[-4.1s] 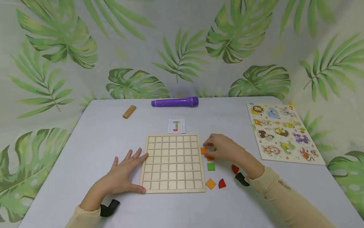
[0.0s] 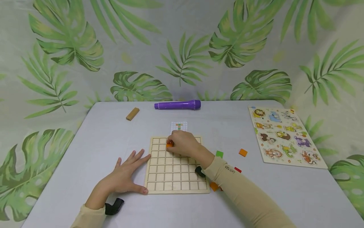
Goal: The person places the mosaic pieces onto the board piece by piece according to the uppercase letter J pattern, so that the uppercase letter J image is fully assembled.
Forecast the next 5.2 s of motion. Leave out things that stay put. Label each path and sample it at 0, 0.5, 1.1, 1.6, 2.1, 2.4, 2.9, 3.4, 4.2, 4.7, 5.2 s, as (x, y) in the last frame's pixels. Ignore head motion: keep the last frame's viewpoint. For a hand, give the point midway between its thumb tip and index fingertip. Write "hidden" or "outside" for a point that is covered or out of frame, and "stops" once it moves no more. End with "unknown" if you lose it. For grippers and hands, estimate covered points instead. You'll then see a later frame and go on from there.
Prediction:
right hand: (170, 147) (170, 147) (170, 147) (177, 143) (191, 140) (199, 141) (209, 148) (215, 152) (220, 156) (218, 157) (216, 158)

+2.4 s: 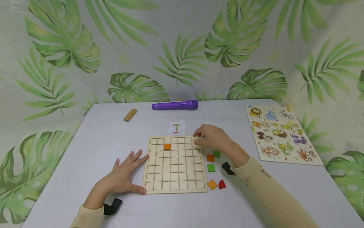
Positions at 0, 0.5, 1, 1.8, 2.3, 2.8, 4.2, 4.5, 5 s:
orange square tile: (210, 158) (210, 158) (210, 158) (210, 158) (210, 158) (210, 158) (210, 153) (205, 149) (191, 146)
right hand: (196, 141) (206, 147) (212, 152) (217, 155) (215, 156) (213, 157) (211, 153) (207, 150) (193, 146)

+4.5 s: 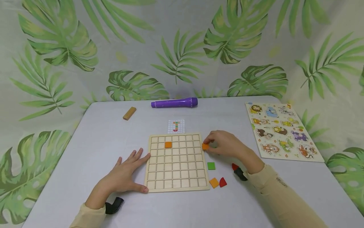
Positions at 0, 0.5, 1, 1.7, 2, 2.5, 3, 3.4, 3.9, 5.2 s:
orange square tile: (205, 147) (191, 144) (186, 143) (183, 144) stops
left hand: (152, 171) (153, 168) (153, 162) stops
right hand: (207, 148) (193, 144) (187, 143) (185, 143) (185, 143) (184, 143) (185, 144) (187, 143) (200, 143) (218, 152)

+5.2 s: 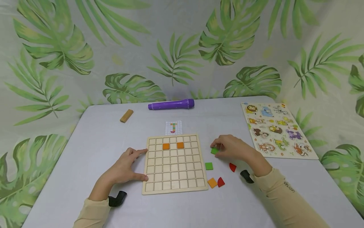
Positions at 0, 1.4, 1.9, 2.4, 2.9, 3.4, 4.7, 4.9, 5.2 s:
green square tile: (214, 151) (196, 144) (182, 144) (176, 145) stops
right hand: (215, 152) (198, 143) (183, 144) (178, 145) (176, 145) (175, 146) (185, 144) (192, 144) (203, 146)

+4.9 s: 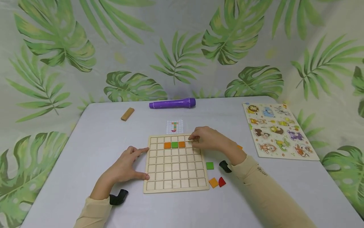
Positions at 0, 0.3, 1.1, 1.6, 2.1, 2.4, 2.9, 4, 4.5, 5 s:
orange square tile: (241, 148) hidden hidden (238, 148) (239, 148) (239, 149) (233, 145) (209, 141) (200, 142) (192, 144)
right hand: (193, 143) (204, 146) (233, 145) (238, 149) (238, 149) (238, 150) (234, 146) (210, 142) (201, 143) (193, 145)

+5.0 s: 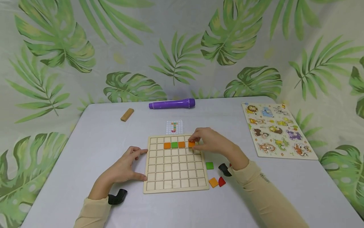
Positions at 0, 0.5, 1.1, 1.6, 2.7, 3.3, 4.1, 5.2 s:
orange square tile: (192, 144) (186, 146) (181, 148) (176, 151) stops
right hand: (193, 145) (188, 146) (182, 149) (177, 152) (176, 152) (176, 152) (176, 152) (200, 153)

